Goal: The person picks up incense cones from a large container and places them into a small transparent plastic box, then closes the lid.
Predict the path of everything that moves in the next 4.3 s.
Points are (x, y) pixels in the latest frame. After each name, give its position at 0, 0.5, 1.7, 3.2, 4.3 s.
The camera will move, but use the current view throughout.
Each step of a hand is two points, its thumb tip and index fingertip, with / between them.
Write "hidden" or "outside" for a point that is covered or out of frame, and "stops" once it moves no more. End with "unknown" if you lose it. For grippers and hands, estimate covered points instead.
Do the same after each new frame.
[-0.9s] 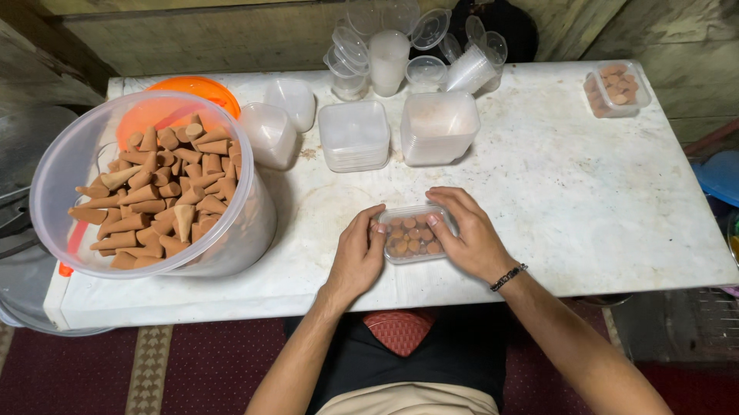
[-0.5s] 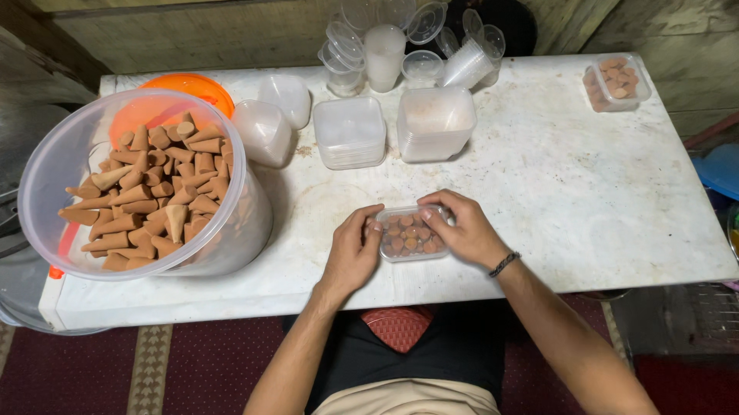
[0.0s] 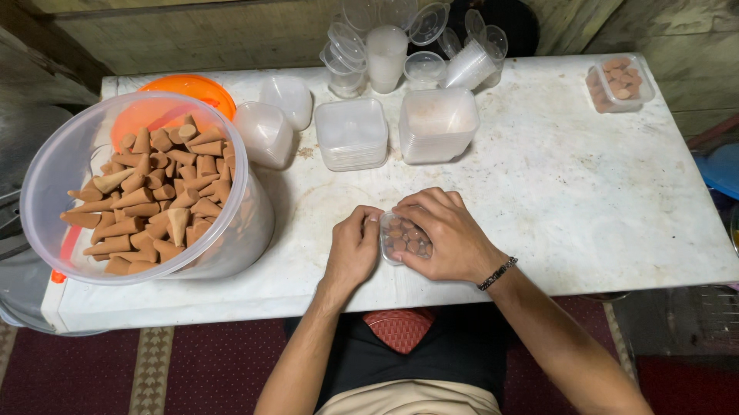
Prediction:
left hand: (372, 216)/(385, 218) (380, 240)/(380, 224) (384, 255)/(384, 260) (384, 214)/(379, 227) (398, 207)/(401, 209)
right hand: (398, 255)/(396, 217) (396, 254)/(396, 219) (380, 216)/(385, 224) (423, 207)/(417, 205) (409, 207)/(405, 211)

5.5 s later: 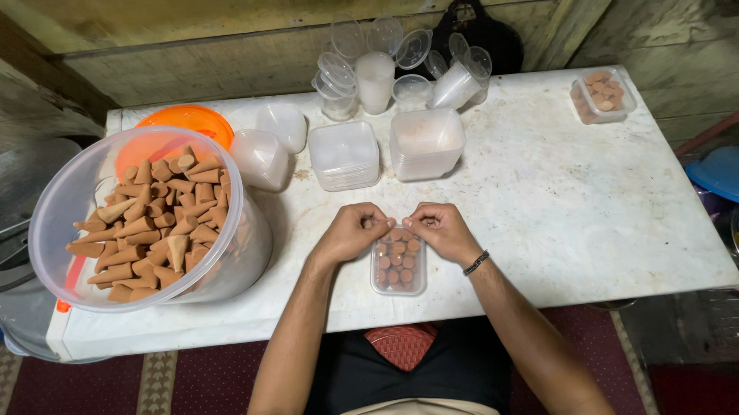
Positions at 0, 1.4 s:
right hand: (406, 223)/(405, 229) (402, 238)/(396, 241)

